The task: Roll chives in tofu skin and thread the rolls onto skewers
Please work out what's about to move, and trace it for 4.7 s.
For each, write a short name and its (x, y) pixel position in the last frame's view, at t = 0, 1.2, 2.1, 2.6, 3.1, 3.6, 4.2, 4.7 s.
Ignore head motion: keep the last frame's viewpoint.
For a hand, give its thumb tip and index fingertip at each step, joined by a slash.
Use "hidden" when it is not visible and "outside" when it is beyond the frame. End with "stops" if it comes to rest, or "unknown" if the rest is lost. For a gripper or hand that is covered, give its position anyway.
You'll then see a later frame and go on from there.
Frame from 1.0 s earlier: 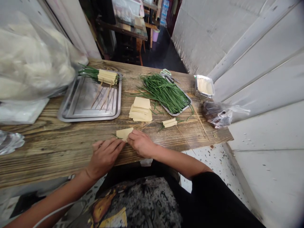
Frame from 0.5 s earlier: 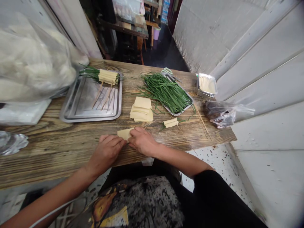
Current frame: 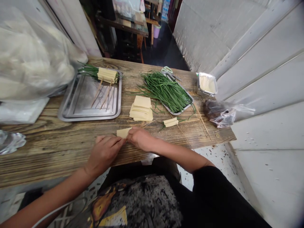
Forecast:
left hand: (121, 144)/(126, 142) (120, 142)/(125, 141) (119, 143)/(126, 140) (120, 142)/(126, 140) (119, 143)/(126, 139) (118, 140)/(126, 137) (125, 146)/(127, 133) (126, 147)/(127, 133)
right hand: (127, 141)/(130, 143) (125, 140)/(128, 143) (125, 139)/(130, 140) (125, 139)/(129, 141) (124, 138)/(130, 139) (127, 143)/(126, 139) (128, 140)/(127, 137) (128, 138)/(128, 136)

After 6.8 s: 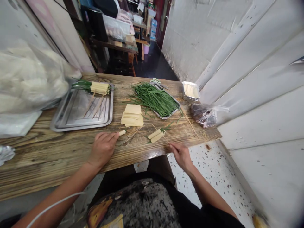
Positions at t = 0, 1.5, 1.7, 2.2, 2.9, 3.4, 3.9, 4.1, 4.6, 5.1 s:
tofu skin chive roll: (119, 134) (119, 134) (119, 134) (119, 134) (119, 134) (119, 135) (118, 135) (133, 133) (160, 123) (160, 123)
skewer with tofu skin rolls: (156, 136) (126, 149) (126, 149) (125, 149) (123, 147) (121, 141) (121, 140) (136, 138) (162, 127) (162, 127)
left hand: (115, 139)/(121, 135) (115, 139)/(122, 135) (114, 139)/(121, 134) (114, 139)/(122, 134) (114, 138)/(122, 136) (113, 139)/(122, 137) (109, 138)/(115, 131) (108, 144)/(112, 133) (107, 146)/(110, 135) (109, 145)/(113, 138)
right hand: (169, 145)/(165, 144) (141, 160)/(137, 152) (140, 160)/(136, 151) (140, 161)/(136, 151) (138, 160)/(135, 151) (136, 155)/(133, 147) (138, 152)/(134, 146) (150, 150)/(147, 143) (169, 133)/(171, 132) (137, 113)/(135, 112)

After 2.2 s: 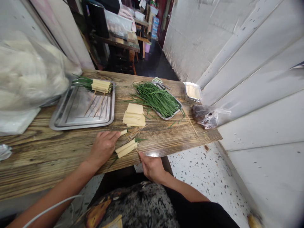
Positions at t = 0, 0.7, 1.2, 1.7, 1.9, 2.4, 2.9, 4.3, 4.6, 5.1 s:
tofu skin chive roll: (121, 134) (120, 133) (120, 134) (119, 135) (135, 134) (163, 124) stops
skewer with tofu skin rolls: (127, 149) (125, 147) (122, 140) (123, 140) (138, 139) (165, 128) stops
tofu skin sheet: hidden hidden hidden hidden hidden (134, 109) (134, 109) (122, 141) stops
left hand: (115, 139)/(123, 134) (115, 138)/(123, 135) (114, 139)/(123, 137) (110, 138)/(116, 130) (109, 144)/(113, 133) (108, 146)/(111, 135) (110, 145)/(114, 138) (112, 153)/(120, 147) stops
right hand: (142, 161)/(137, 152) (139, 161)/(136, 151) (137, 155)/(134, 147) (139, 153)/(135, 146) (152, 151)/(148, 143) (171, 134)/(173, 132) (139, 113)/(136, 112) (166, 107)/(166, 108) (166, 105)/(169, 107) (167, 106)/(170, 107)

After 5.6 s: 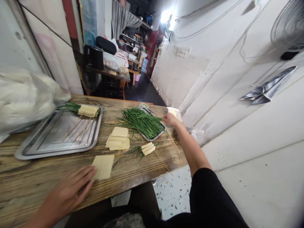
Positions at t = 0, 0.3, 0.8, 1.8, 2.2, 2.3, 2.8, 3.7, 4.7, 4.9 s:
small bunch of chives: (155, 118) (156, 109) (84, 175) (74, 183) (71, 175) (77, 167) (101, 148) (106, 140) (104, 143) (102, 147)
left hand: (89, 181)/(99, 171) (80, 168)/(90, 154) (114, 147)/(116, 135) (108, 158)/(99, 163) (107, 158)/(94, 166) (104, 155)/(94, 164) unknown
right hand: (162, 122)/(163, 124) (165, 112)/(165, 115) (110, 144)/(111, 150) (108, 144)/(100, 138) (108, 152)/(111, 154) (110, 152)/(114, 153) (103, 150)/(106, 153) (104, 136)/(102, 136) (107, 147)/(108, 153) (101, 149)/(100, 156)

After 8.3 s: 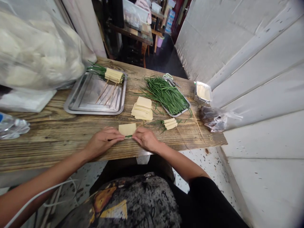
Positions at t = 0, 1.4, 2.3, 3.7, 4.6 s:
left hand: (122, 139)/(125, 140) (120, 142)/(130, 139) (120, 140)/(126, 137) (127, 133)/(124, 137) (121, 137)/(127, 136)
right hand: (131, 137)/(134, 140) (131, 135)/(132, 138) (127, 139)/(129, 141) (128, 135)/(129, 137) (128, 134)/(129, 135)

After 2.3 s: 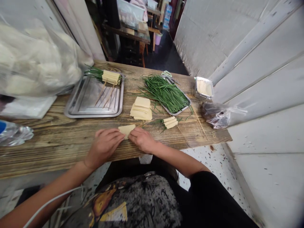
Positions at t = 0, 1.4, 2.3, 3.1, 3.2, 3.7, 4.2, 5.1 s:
left hand: (120, 141)/(126, 138) (127, 134)/(125, 138) (122, 138)/(128, 137) (121, 139)/(126, 136) (121, 138)/(126, 136) (120, 139)/(125, 137) (122, 134)/(124, 137) (119, 138)/(125, 135)
right hand: (128, 139)/(130, 141) (128, 136)/(129, 137) (128, 135)/(129, 135) (128, 134)/(133, 138) (128, 134)/(133, 138) unknown

